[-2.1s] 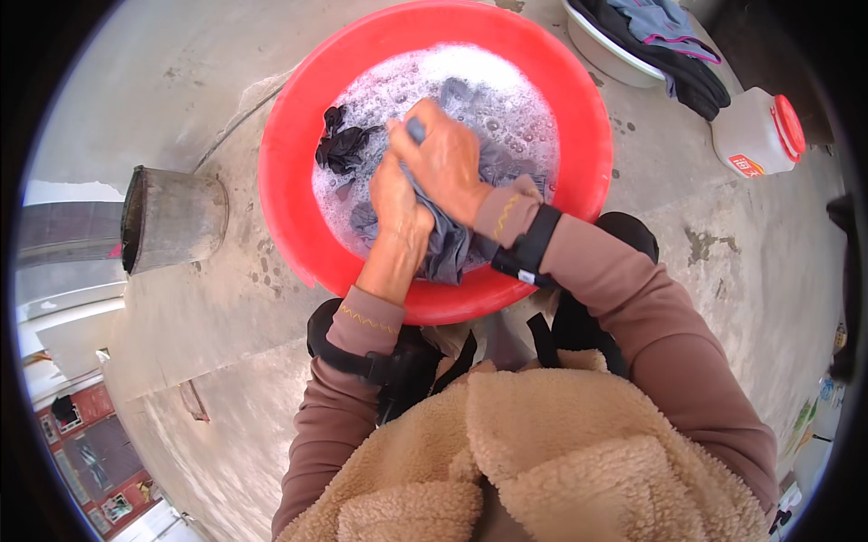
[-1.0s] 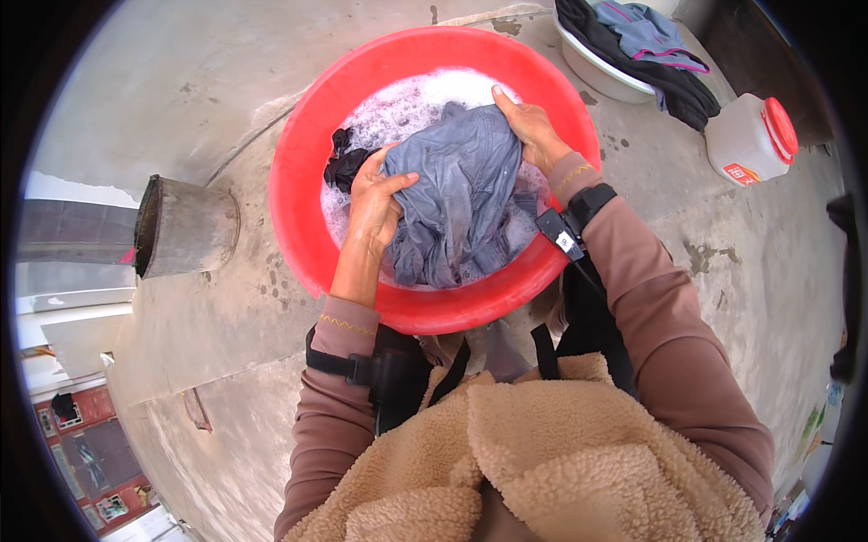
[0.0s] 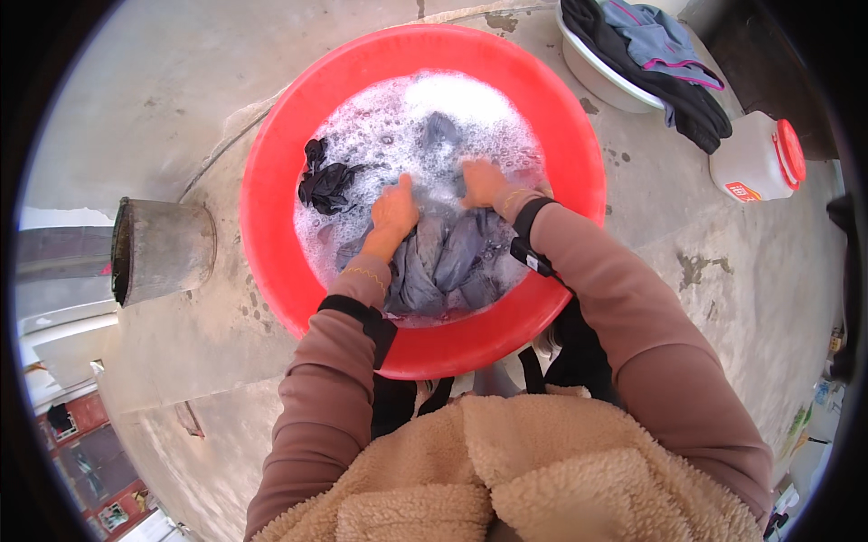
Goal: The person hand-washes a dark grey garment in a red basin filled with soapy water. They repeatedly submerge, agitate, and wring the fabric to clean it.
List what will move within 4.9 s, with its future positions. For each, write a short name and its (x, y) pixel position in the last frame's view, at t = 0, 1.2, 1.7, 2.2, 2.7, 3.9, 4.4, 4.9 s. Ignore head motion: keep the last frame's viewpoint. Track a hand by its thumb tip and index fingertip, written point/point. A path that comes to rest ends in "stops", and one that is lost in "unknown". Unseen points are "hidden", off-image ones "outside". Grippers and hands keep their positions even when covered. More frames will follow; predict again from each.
dark grey garment: (439, 247) (438, 254) (429, 273) (430, 271) (423, 241) (414, 209) (455, 204) (433, 222)
left hand: (418, 199)/(405, 187) (389, 191)/(409, 188) (372, 191)/(390, 183) (375, 197)/(390, 193) (369, 185)/(411, 183) (336, 188)/(340, 168) (422, 235)/(417, 246) (303, 201)/(322, 212)
right hand: (459, 207)/(464, 172) (379, 186)/(405, 176) (352, 230)/(374, 209) (375, 204)/(398, 194) (408, 141)/(420, 142) (465, 162)/(459, 123) (522, 92)/(506, 72) (530, 112)/(512, 74)

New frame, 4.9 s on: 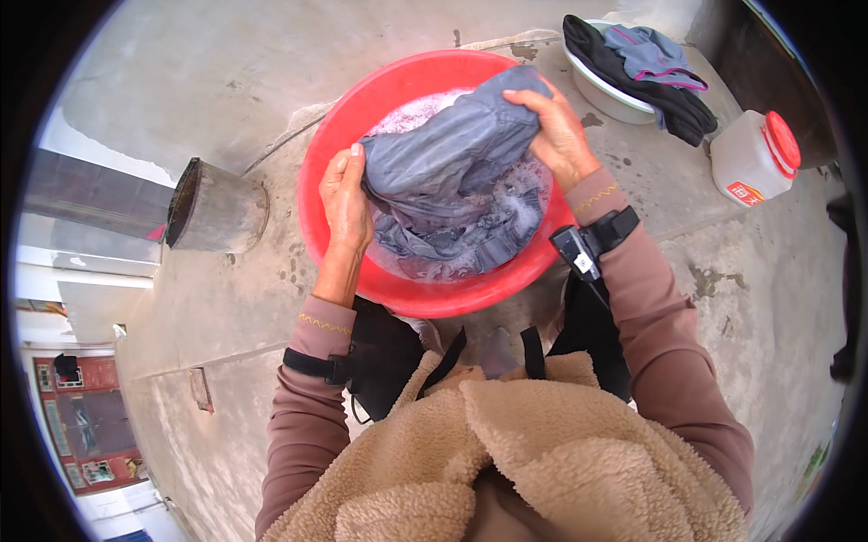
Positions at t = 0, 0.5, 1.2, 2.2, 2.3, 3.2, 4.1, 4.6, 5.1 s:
dark grey garment: (445, 165) (450, 197) (481, 146) (446, 185) (447, 187) (458, 202) (442, 195) (434, 201) (458, 188)
left hand: (359, 144)/(370, 152) (408, 133)/(415, 134) (438, 184)/(435, 191) (411, 181)/(392, 152) (436, 198)/(428, 161) (447, 215)/(442, 193) (408, 192)/(410, 188) (397, 152)/(414, 158) (401, 154)/(424, 148)
right hand: (505, 90)/(502, 74) (476, 169)/(474, 152) (529, 71)/(533, 70) (494, 184)/(476, 132) (482, 197)/(469, 145) (484, 182)/(484, 156) (473, 121)/(472, 124) (389, 189)/(397, 156) (392, 168)/(408, 162)

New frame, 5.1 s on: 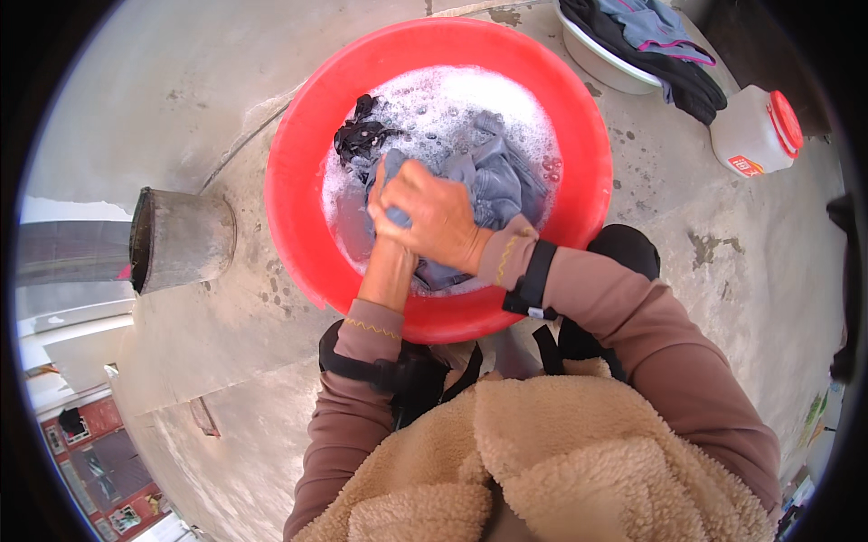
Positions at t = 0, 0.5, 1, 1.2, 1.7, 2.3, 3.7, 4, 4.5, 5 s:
dark grey garment: (468, 192) (454, 212) (441, 194) (433, 194) (441, 200) (446, 180) (459, 208) (447, 203) (430, 202) (434, 213)
left hand: (391, 155)/(419, 144) (400, 172)/(417, 168) (359, 156)/(403, 142) (358, 153)/(383, 139) (340, 171)/(360, 152) (369, 219)/(354, 169) (434, 177)/(426, 161) (405, 184)/(393, 179) (371, 185)/(395, 183) (414, 169)/(422, 169)
right hand: (383, 177)/(402, 164) (405, 141)/(419, 140) (430, 126)/(444, 110) (454, 216)/(446, 138) (466, 150)/(485, 112) (484, 111)/(473, 91) (473, 173)/(475, 140) (476, 176)/(471, 147) (428, 144)/(431, 133) (408, 158)/(423, 141)

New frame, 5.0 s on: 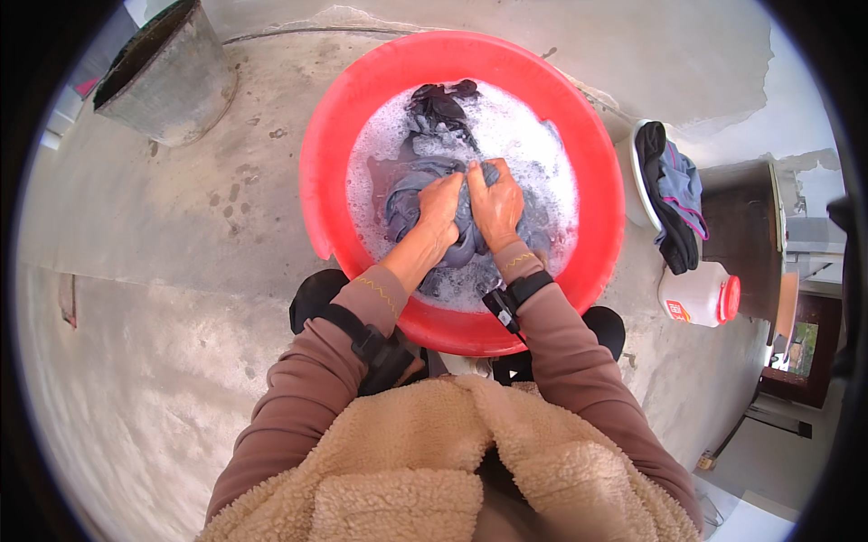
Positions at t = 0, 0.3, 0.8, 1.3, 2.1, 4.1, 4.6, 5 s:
dark grey garment: (458, 224) (453, 218) (463, 219) (466, 218) (462, 227) (471, 218) (452, 225) (492, 237)
left hand: (468, 176)/(470, 180) (448, 164)/(455, 170) (463, 180)/(472, 186) (463, 175)/(474, 180) (472, 188)/(466, 191) (446, 169)/(467, 179) (454, 189)/(443, 191) (446, 171)/(461, 177)
right hand: (474, 165)/(491, 160) (428, 192)/(444, 182) (476, 159)/(491, 162) (485, 154)/(497, 153) (482, 201)/(505, 193) (491, 171)/(511, 171) (489, 191)/(497, 185) (438, 207)/(455, 192)

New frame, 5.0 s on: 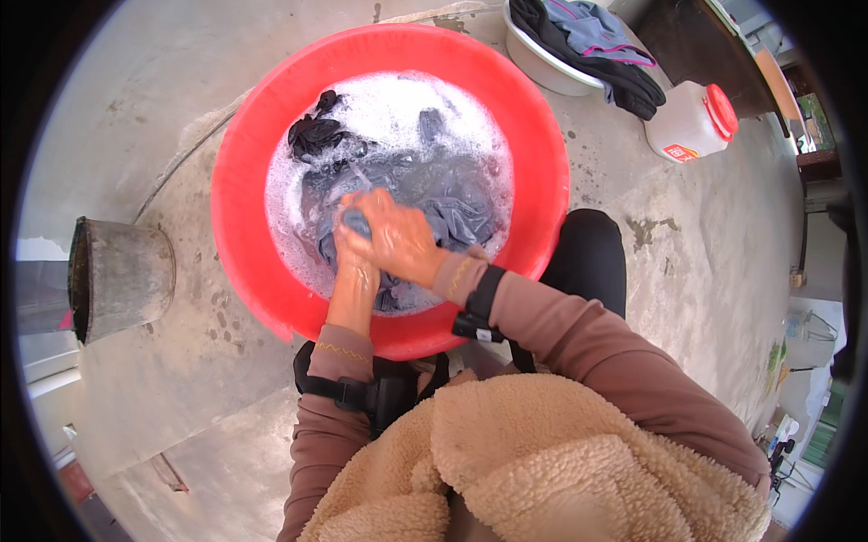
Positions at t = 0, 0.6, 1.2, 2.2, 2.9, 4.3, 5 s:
dark grey garment: (423, 217) (390, 232) (388, 241) (401, 220) (396, 211) (401, 186) (400, 193)
left hand: (343, 192)/(361, 186) (345, 198)/(362, 191) (344, 198)/(365, 191) (332, 196)/(359, 186) (328, 183)/(352, 172) (322, 209)/(325, 202) (372, 213)/(361, 205)
right hand: (350, 231)/(360, 205) (358, 190)/(376, 177) (356, 195)/(384, 166) (337, 256)/(349, 223) (415, 136)/(436, 141) (437, 201)/(448, 193) (434, 245)/(449, 244)

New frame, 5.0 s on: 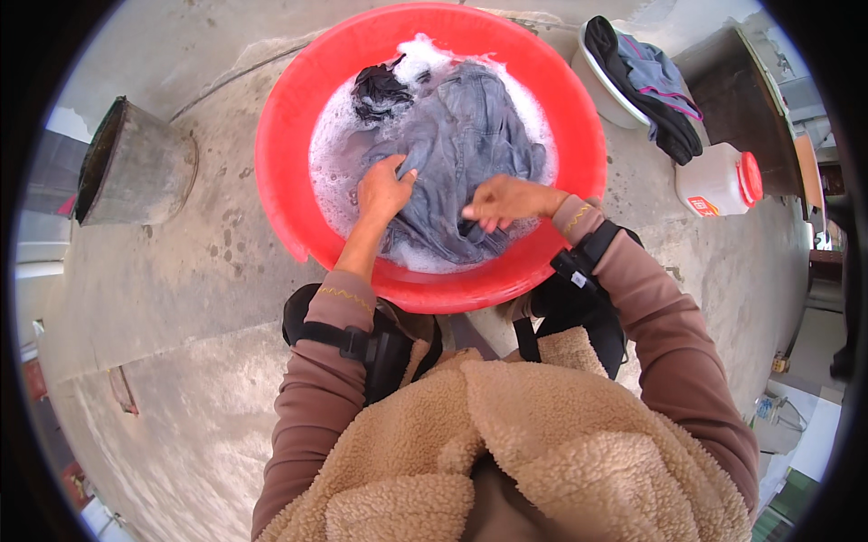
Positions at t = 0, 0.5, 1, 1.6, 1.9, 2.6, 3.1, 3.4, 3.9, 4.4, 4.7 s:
dark grey garment: (448, 160) (438, 156) (484, 173) (472, 155) (483, 163) (456, 182) (447, 200) (446, 187) (479, 177) (461, 195) (449, 193)
left hand: (415, 172)/(404, 162) (383, 142)/(389, 140) (448, 177)/(445, 173) (363, 110)/(359, 102) (426, 154)/(416, 120) (431, 138)/(390, 100) (427, 177)/(422, 164) (421, 169)/(418, 152) (444, 129)/(440, 127) (397, 127)/(429, 121) (404, 130)/(419, 129)
right hand: (468, 215)/(480, 220) (477, 123)/(482, 131) (565, 154)/(550, 125) (607, 130)/(599, 125) (608, 123)/(598, 115) (485, 154)/(519, 107) (467, 172)/(470, 152) (475, 153)/(481, 140) (505, 120)/(484, 104) (411, 170)/(423, 130) (432, 137)/(450, 112)

